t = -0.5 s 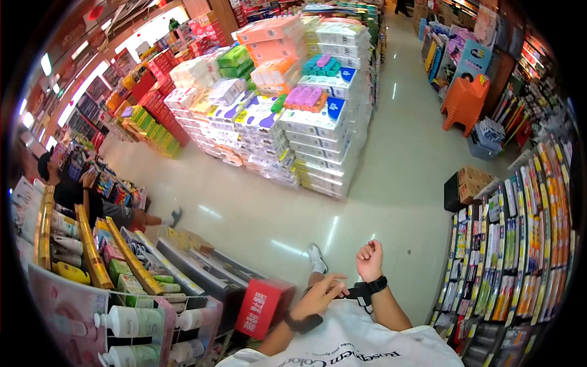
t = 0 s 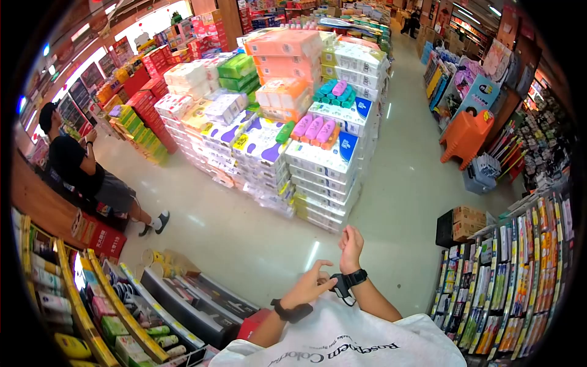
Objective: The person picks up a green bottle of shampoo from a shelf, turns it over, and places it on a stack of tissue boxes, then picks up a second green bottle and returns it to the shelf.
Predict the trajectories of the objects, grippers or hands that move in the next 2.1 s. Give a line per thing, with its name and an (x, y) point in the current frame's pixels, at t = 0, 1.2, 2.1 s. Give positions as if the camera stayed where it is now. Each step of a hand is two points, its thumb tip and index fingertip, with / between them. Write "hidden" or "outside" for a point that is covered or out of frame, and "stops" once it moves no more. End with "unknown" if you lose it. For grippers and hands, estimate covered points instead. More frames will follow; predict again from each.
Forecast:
left hand: (335, 282)/(331, 267) (296, 145)/(299, 144) (277, 130)/(277, 133)
right hand: (349, 226)/(345, 232) (317, 128)/(313, 132) (288, 132)/(292, 134)

